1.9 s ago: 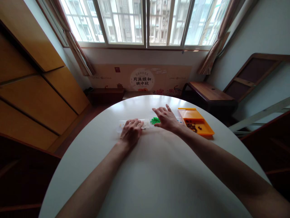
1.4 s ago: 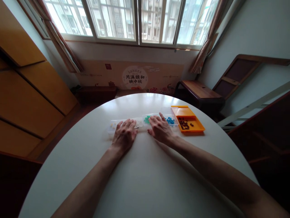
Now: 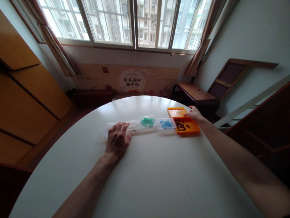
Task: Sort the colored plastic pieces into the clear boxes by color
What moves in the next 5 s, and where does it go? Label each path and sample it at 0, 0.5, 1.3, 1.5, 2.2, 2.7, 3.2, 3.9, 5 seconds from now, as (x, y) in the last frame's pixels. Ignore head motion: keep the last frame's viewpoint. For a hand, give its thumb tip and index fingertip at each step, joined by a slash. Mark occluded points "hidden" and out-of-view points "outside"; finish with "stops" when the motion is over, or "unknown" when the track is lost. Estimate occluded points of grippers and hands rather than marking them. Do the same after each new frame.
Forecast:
orange box with picture lid: (184, 123) (187, 124) (185, 124) (185, 124) (186, 124) (185, 124) (186, 123) (171, 120) (171, 118)
small clear hinged box with label: (134, 126) (134, 126) (134, 126) (134, 126) (134, 126) (134, 126) (134, 126) (135, 125) (146, 113)
medium clear hinged box: (113, 128) (113, 128) (113, 128) (113, 128) (113, 128) (118, 129) (125, 121) (133, 121) (148, 109)
left hand: (130, 132)/(130, 124) (131, 132)/(131, 123) (129, 130)/(127, 121) (128, 129)/(125, 121) (123, 128)/(118, 120) (127, 131)/(119, 122) (131, 123)/(124, 114) (133, 128)/(132, 117) (148, 119)/(144, 106)
right hand: (184, 112)/(189, 106) (209, 110)/(197, 110) (182, 127)/(179, 118) (183, 128)/(180, 119) (187, 127)/(187, 119) (185, 131)/(187, 118) (188, 132)/(187, 117) (174, 129)/(169, 113) (173, 130)/(176, 113)

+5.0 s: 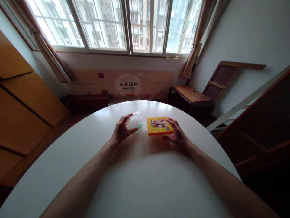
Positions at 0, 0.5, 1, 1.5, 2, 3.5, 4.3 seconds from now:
orange box with picture lid: (160, 126) (162, 128) (164, 128) (177, 125) (173, 127) stops
large clear hinged box: (136, 125) (160, 125) (161, 125) (173, 121) (170, 124) stops
small clear hinged box with label: (135, 122) (159, 121) (161, 120) (174, 117) (172, 120) stops
medium clear hinged box: (135, 118) (162, 116) (165, 115) (179, 113) (178, 115) (178, 115) (142, 144)
green plastic pieces: (139, 126) (160, 125) (159, 126) (170, 122) (167, 124) stops
left hand: (137, 128)/(133, 114) (161, 129)/(159, 109) unknown
right hand: (162, 138)/(165, 120) (172, 130)/(175, 114) (180, 118)/(173, 114) (191, 114)/(184, 116) (242, 111)/(217, 98) (170, 155)/(166, 145) (144, 161)/(140, 131)

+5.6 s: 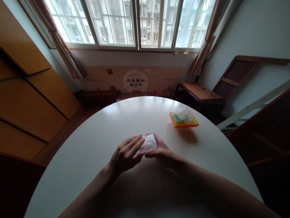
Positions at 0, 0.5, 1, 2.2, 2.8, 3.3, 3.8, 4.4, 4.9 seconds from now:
medium clear hinged box: (147, 144) (147, 144) (145, 145) (142, 136) (140, 138) (147, 136) (105, 122) (111, 129) (113, 127)
bright yellow plastic pieces: (149, 144) (146, 144) (144, 143) (147, 139) hidden hidden (143, 136) hidden hidden
left hand: (143, 153)/(147, 141) (144, 150)/(147, 142) (136, 140)/(137, 138) (144, 144)/(133, 128) (139, 145)/(144, 135) (140, 146)/(148, 139) (114, 127)/(99, 122) (109, 133)/(103, 128) (106, 132)/(110, 129)
right hand: (146, 156)/(147, 138) (147, 154)/(148, 139) (145, 158)/(146, 140) (149, 127)/(146, 129) (141, 123)/(137, 128) (139, 125)/(138, 130) (145, 127)/(141, 128) (108, 143)/(112, 144) (111, 144)/(109, 142)

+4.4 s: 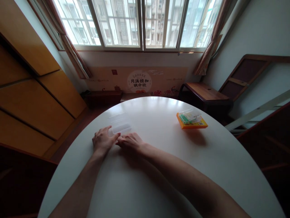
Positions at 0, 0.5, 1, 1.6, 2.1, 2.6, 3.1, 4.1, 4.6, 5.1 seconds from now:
small clear hinged box with label: (192, 116) (192, 116) (192, 116) (192, 116) (191, 115) (151, 143) (152, 146) (149, 138) stops
left hand: (117, 133)/(111, 127) (114, 131)/(117, 129) (115, 131)/(116, 130) (115, 131)/(117, 130) (113, 131)/(116, 125) (149, 151)/(152, 140) (149, 151)/(152, 144) (150, 142)/(143, 132) (148, 145)/(152, 134) (145, 144)/(151, 135)
right hand: (117, 143)/(120, 143) (120, 144)/(118, 141) (133, 140)/(129, 137) (137, 137)/(128, 135) (195, 119)/(185, 109) (149, 152)/(146, 134) (151, 159)/(150, 134) (156, 134)/(154, 129) (147, 127)/(142, 129) unknown

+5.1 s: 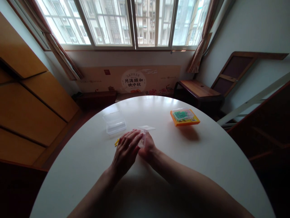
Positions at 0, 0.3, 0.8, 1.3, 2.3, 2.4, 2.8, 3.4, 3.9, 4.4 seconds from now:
small clear hinged box with label: (141, 138) (126, 129) (93, 126) (96, 127) (109, 126) (114, 127) (135, 119) (130, 125) stops
pale yellow plastic pieces: (141, 141) (140, 142) hidden hidden (126, 143) stops
left hand: (138, 145)/(143, 135) (129, 138)/(120, 125) (93, 131)/(82, 126) (95, 130)/(86, 126) (106, 132)/(100, 126) (110, 133)/(105, 126) (119, 135)/(117, 130) (122, 136)/(120, 132) (122, 136)/(120, 133) (124, 137)/(123, 131)

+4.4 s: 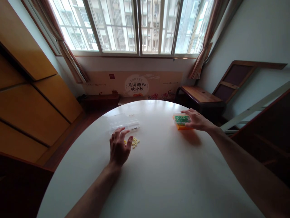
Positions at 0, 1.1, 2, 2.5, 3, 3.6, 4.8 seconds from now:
large clear hinged box: (183, 119) (153, 152) (147, 158) (153, 140) (140, 137) (147, 137) (106, 125)
green plastic pieces: (182, 119) (150, 154) (145, 160) (151, 140) (142, 136) (146, 139) hidden
left hand: (132, 137)/(130, 132) (152, 163)/(158, 152) (137, 133)/(138, 140) (152, 147)/(146, 134) (146, 144)/(134, 128) (143, 146)/(147, 131) (114, 130)/(95, 123)
right hand: (186, 124)/(180, 112) (152, 167)/(154, 138) (152, 175)/(149, 146) (156, 153)/(155, 134) (147, 126)/(144, 129) (145, 124)/(140, 126) (132, 132)/(134, 137)

